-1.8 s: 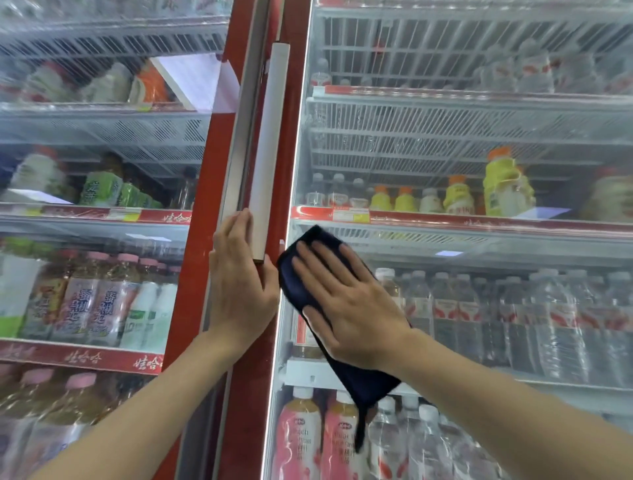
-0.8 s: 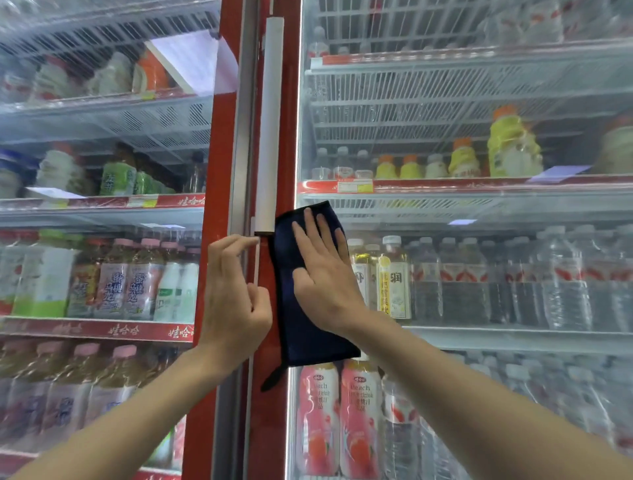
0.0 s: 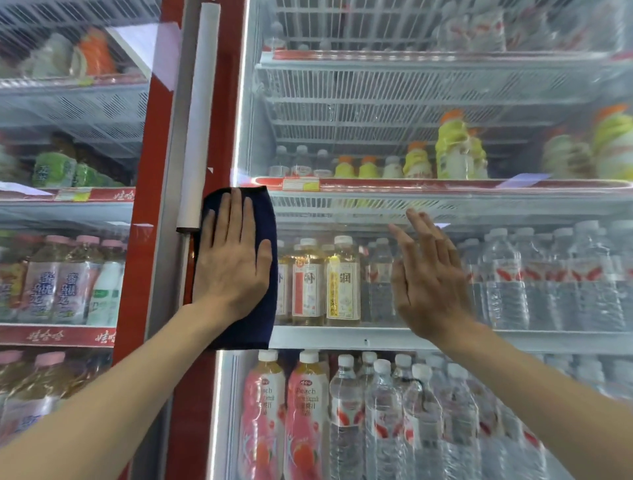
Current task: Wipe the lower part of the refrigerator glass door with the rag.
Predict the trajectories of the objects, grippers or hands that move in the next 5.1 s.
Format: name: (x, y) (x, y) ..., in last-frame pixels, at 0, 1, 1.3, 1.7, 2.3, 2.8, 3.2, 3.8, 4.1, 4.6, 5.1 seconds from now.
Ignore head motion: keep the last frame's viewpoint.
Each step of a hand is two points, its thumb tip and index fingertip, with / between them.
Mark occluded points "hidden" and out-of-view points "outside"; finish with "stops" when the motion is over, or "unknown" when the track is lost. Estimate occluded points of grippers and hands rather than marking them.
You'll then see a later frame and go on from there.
dark blue rag: (237, 268) (356, 268) (410, 331) (420, 282) (498, 285) (496, 241) (552, 301) (605, 300) outside outside outside
left hand: (261, 240)/(241, 199) (387, 253)/(398, 214) (441, 314)/(435, 267) (452, 261)/(442, 218) (528, 265)/(519, 223) (532, 219)/(517, 179) (592, 290)/(605, 251) outside outside outside outside
right hand: (398, 258)/(396, 225) (511, 265)/(504, 230) (517, 269)/(501, 239) (557, 273)/(552, 239) (599, 278)/(597, 236) outside outside outside outside outside outside

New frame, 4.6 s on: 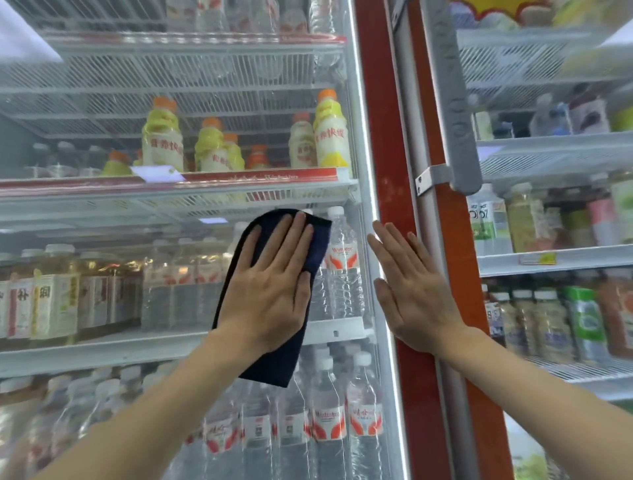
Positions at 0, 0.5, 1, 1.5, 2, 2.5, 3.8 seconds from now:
dark blue rag: (271, 294) (299, 285) (338, 285) (397, 345) (397, 352) (396, 354) (304, 425)
left hand: (304, 270)/(300, 225) (330, 263)/(328, 219) (369, 265)/(375, 222) (418, 315)/(396, 271) (369, 319)/(388, 275) (295, 337)/(312, 304) (186, 401)/(204, 357)
right hand: (378, 274)/(373, 233) (407, 277)/(405, 231) (432, 264)/(439, 225) (447, 292)/(442, 250) (428, 314)/(414, 290) (361, 327)/(383, 280) (269, 422)/(245, 377)

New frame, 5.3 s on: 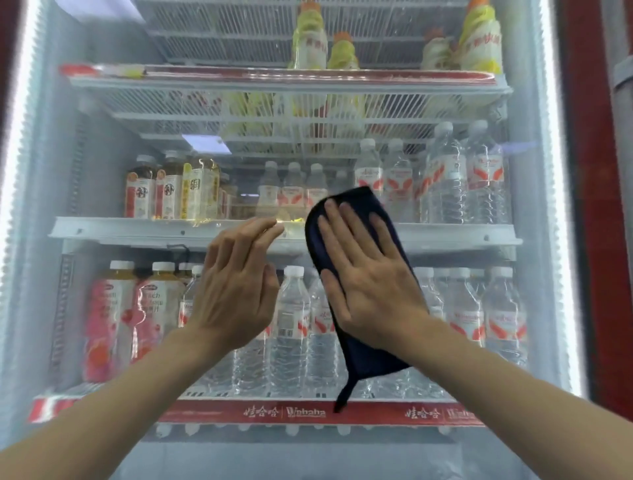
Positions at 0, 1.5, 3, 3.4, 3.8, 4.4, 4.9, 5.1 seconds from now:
dark blue rag: (366, 285) (258, 238) (55, 351) (41, 315) (40, 255) outside outside outside
left hand: (266, 262)/(271, 226) (105, 262)/(114, 223) outside outside outside outside outside outside
right hand: (325, 271)/(328, 218) (221, 234)/(198, 197) (12, 356)/outside outside outside outside outside outside

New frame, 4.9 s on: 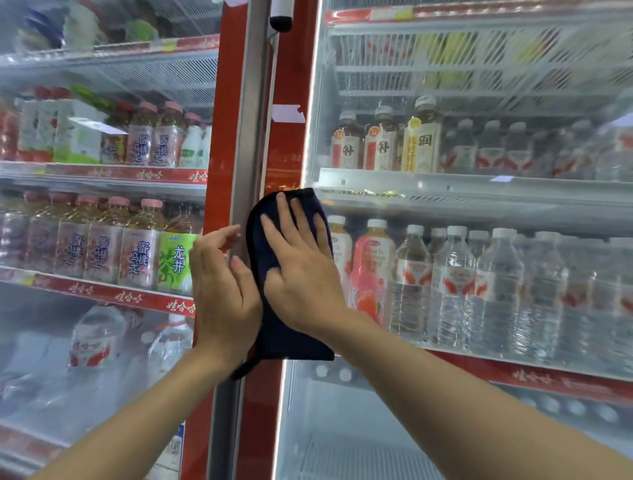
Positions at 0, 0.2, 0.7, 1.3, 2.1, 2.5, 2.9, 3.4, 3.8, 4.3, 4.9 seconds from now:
dark blue rag: (291, 275) (294, 274) (291, 271) (335, 311) (452, 347) (490, 327) (520, 291) (587, 423) (622, 297) outside outside
left hand: (232, 258)/(231, 230) (280, 254)/(279, 225) (311, 246)/(289, 207) (370, 304)/(390, 266) (483, 332)/(487, 282) (528, 316)/(532, 266) (560, 283)/(579, 237) (628, 425)/outside outside outside outside
right hand: (274, 263)/(267, 207) (314, 261)/(281, 210) (448, 311)/(438, 270) (493, 313)/(496, 259) (571, 315)/(570, 263) outside outside outside outside outside outside

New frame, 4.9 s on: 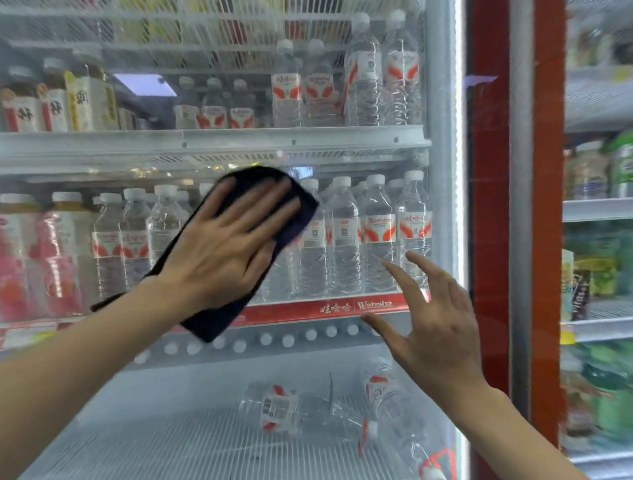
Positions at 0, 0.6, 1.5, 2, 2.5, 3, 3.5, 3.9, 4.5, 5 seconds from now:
dark blue rag: (229, 250) (289, 266) (369, 254) (386, 310) (419, 343) (462, 322) (474, 326) (469, 295) (428, 317) (390, 334)
left hand: (270, 239)/(290, 198) (326, 257)/(349, 220) (403, 241)/(403, 194) (416, 308)/(441, 271) (448, 337)/(468, 295) (487, 301)/(478, 258) (455, 302)/(458, 261) (324, 348)/(331, 315) (298, 372)/(295, 339) (269, 374)/(260, 342)
right hand: (368, 305)/(396, 264) (422, 324)/(446, 274) (440, 330)/(472, 290) (466, 343)/(489, 319) (503, 348)/(506, 324) (523, 353)/(520, 334) (456, 297)/(461, 272) (434, 284)/(449, 242) (391, 312)/(395, 267) (354, 332)/(337, 292)

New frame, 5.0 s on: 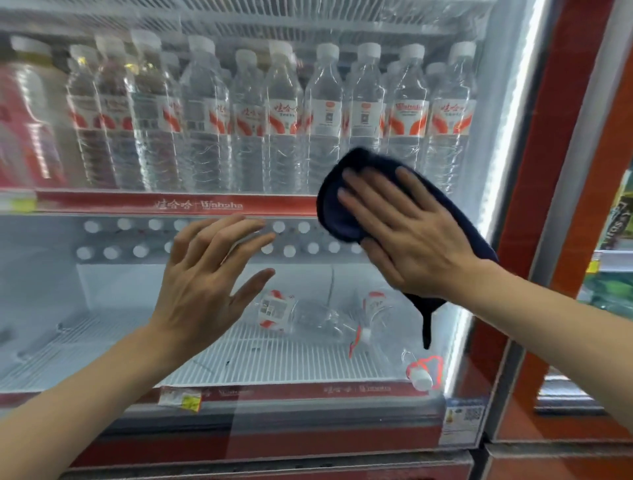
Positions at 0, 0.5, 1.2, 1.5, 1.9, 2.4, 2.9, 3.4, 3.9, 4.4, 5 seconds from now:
dark blue rag: (408, 230) (358, 257) (286, 229) (245, 255) (214, 233) (174, 302) (102, 280) (42, 220) outside outside outside
left hand: (268, 259)/(260, 225) (222, 260)/(208, 216) (149, 248)/(140, 203) (116, 244)/(91, 196) (53, 266)/(15, 222) (30, 274)/(3, 231) outside outside outside outside outside
right hand: (365, 226)/(352, 178) (318, 265)/(288, 226) (246, 235)/(216, 190) (209, 255)/(196, 202) (183, 236)/(148, 188) (145, 313)/(108, 273) (72, 282)/(43, 231) (15, 217)/outside outside outside outside

